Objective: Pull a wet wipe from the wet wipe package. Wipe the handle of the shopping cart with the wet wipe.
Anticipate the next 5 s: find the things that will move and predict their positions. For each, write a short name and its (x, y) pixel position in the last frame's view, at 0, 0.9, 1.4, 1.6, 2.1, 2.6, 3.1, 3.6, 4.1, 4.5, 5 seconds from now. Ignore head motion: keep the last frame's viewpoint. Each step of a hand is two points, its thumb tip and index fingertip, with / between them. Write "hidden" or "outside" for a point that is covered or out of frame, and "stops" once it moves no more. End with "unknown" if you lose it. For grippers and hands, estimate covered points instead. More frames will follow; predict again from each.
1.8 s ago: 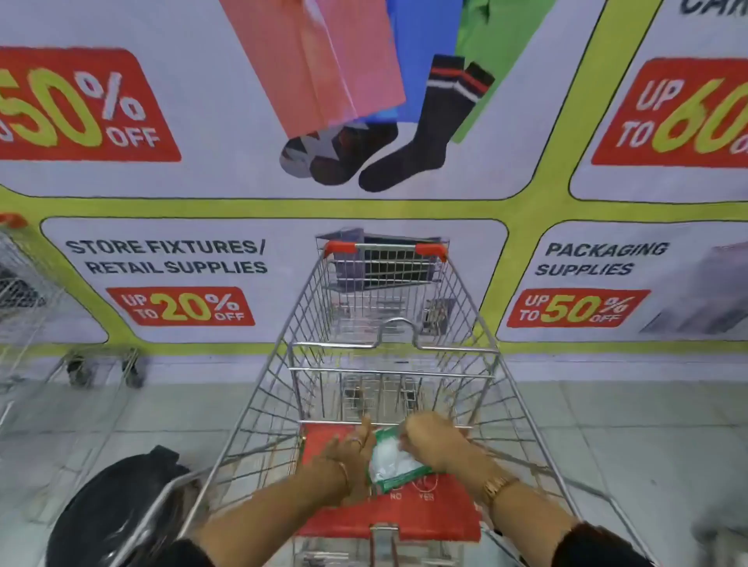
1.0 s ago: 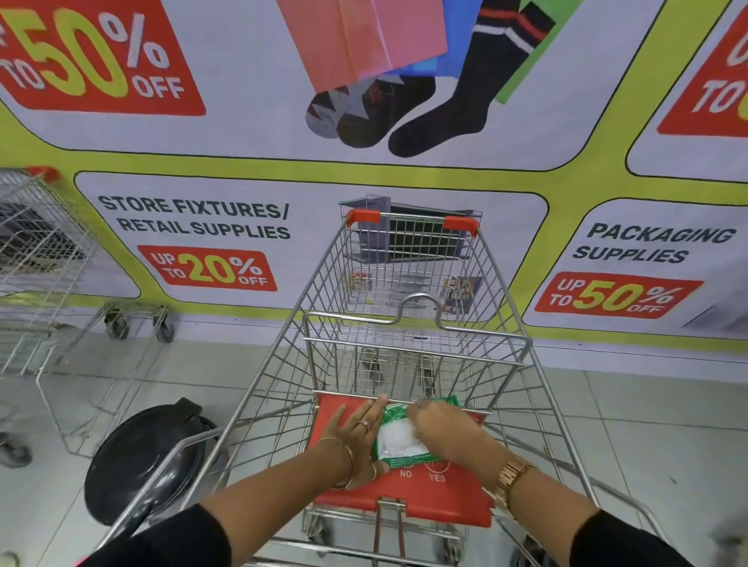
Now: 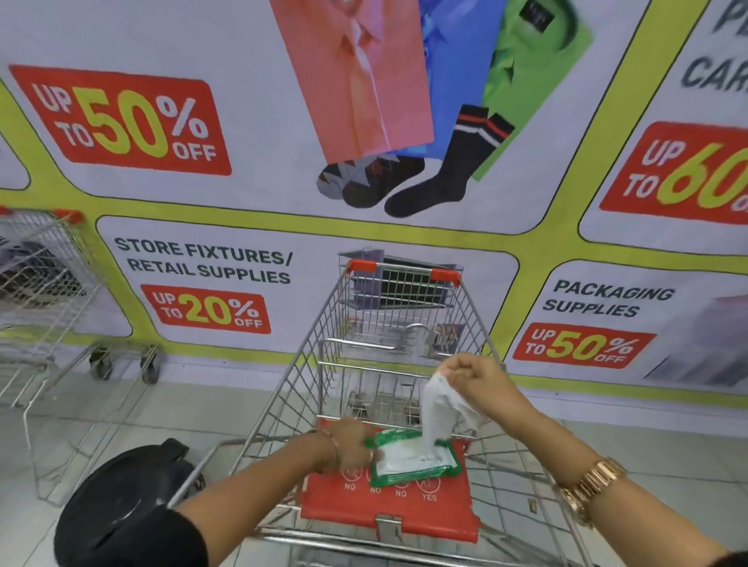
white wet wipe: (443, 407) outside outside outside outside outside outside outside outside outside outside
left hand: (373, 454)/(367, 440) (189, 545)/outside outside outside outside outside outside/(283, 558) (190, 530)/(172, 467) (171, 520)/(158, 461) (176, 534)/(163, 469) (172, 549)/(155, 485)
right hand: (445, 374)/(438, 379) outside outside outside outside outside outside outside outside outside outside

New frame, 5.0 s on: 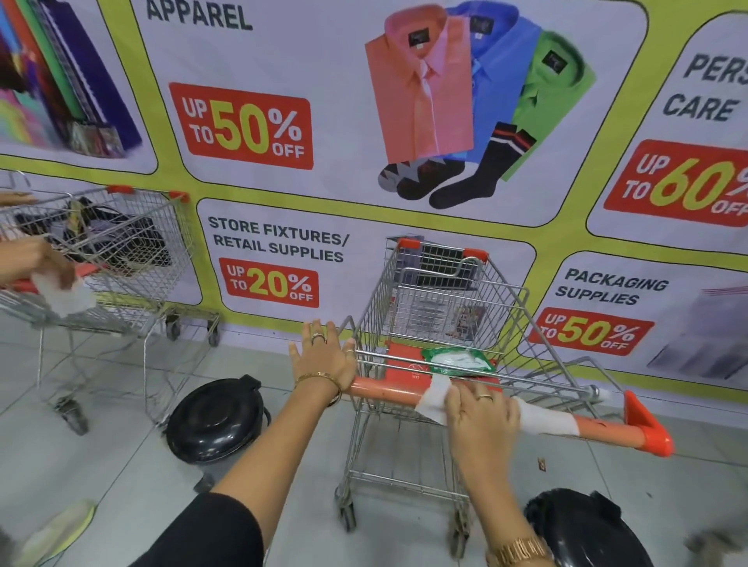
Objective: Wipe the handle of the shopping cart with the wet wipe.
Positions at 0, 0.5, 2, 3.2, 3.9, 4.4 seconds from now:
white wet wipe: (497, 412) (489, 413) (542, 419) (626, 445) (578, 437) (590, 440)
left hand: (347, 339)/(327, 316) (348, 336)/(325, 316) (378, 341)/(359, 309) (378, 346)/(358, 313) (389, 348)/(365, 317) (388, 348)/(361, 317)
right hand: (459, 388)/(453, 393) (433, 403)/(446, 403) (515, 401)/(505, 401) (585, 419)/(579, 418) (524, 412)/(522, 410) (553, 417)/(552, 392)

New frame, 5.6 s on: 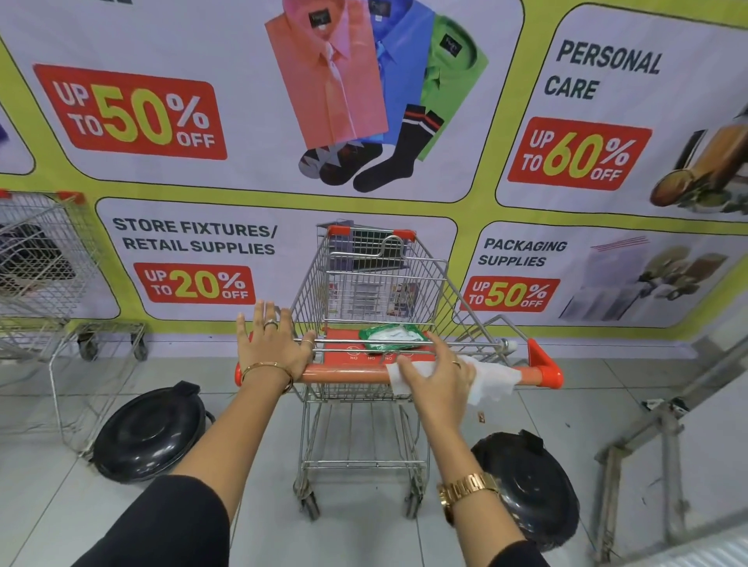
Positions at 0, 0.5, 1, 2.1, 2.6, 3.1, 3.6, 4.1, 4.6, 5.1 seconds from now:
white wet wipe: (458, 378) (468, 379) (444, 383) (374, 368) (384, 372) (395, 371) (400, 369) (451, 367) (443, 368) (451, 375)
left hand: (308, 327)/(283, 302) (313, 326)/(287, 302) (317, 327)/(291, 302) (313, 328)/(287, 306) (312, 327)/(287, 309) (313, 328)/(289, 312) (313, 329)/(290, 312) (316, 331)/(293, 315) (317, 330)/(295, 315) (321, 332)/(302, 315)
right hand: (402, 355)/(429, 332) (450, 362)/(448, 345) (417, 370)/(417, 357) (376, 358)/(380, 351) (384, 364)/(384, 358) (395, 372)/(393, 367) (398, 373)/(398, 366) (450, 366)/(452, 356) (452, 367)/(449, 359) (469, 368)/(462, 363)

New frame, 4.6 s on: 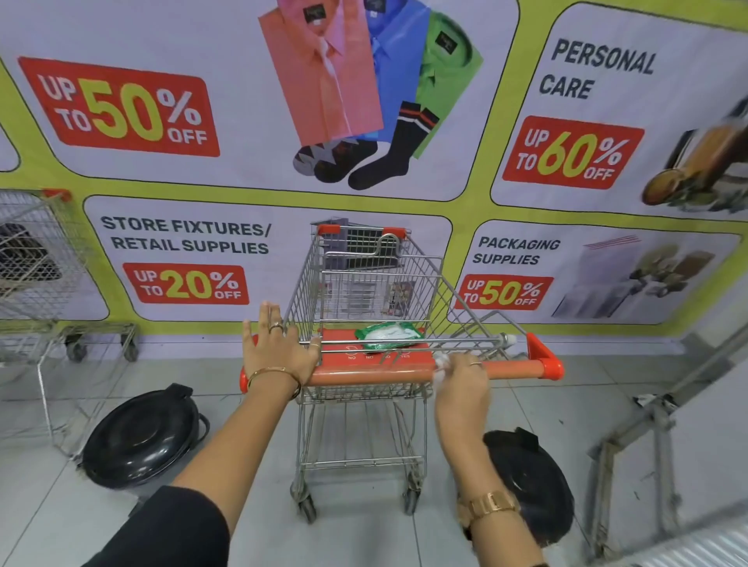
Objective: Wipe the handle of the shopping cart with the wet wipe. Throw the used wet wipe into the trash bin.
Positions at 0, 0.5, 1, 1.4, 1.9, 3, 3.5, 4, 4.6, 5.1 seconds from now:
white wet wipe: (443, 369) (451, 376) (442, 368) (439, 366) (446, 370) (419, 362) (402, 358) (423, 357) (398, 344) (471, 268)
left hand: (315, 332)/(293, 316) (319, 334)/(299, 316) (319, 334)/(301, 307) (320, 333)/(302, 300) (322, 336)/(307, 302) (324, 335)/(310, 304) (322, 336)/(308, 305) (318, 336)/(306, 306) (305, 339)/(294, 307) (403, 261)/(414, 289)
right hand: (452, 368)/(449, 360) (470, 368)/(462, 363) (455, 362)/(447, 358) (453, 362)/(445, 358) (465, 364)/(453, 361) (421, 358)/(424, 357) (409, 353)/(410, 359) (435, 358)/(429, 354) (420, 307)/(412, 302) (534, 227)/(520, 213)

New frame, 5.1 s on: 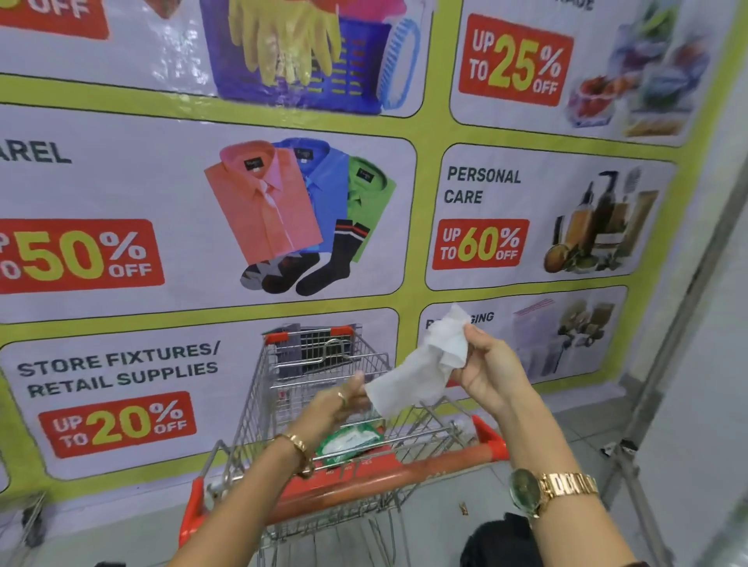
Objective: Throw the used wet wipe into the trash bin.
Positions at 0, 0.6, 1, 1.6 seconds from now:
white wet wipe: (421, 368) (592, 330) (648, 361) (604, 376)
left hand: (361, 371)/(375, 394) (545, 319)/(550, 323) (605, 342)/(608, 348) (571, 370)/(569, 364)
right hand: (462, 326)/(448, 317) (649, 319)/(640, 314) (702, 363)/(712, 360) (641, 378)/(643, 374)

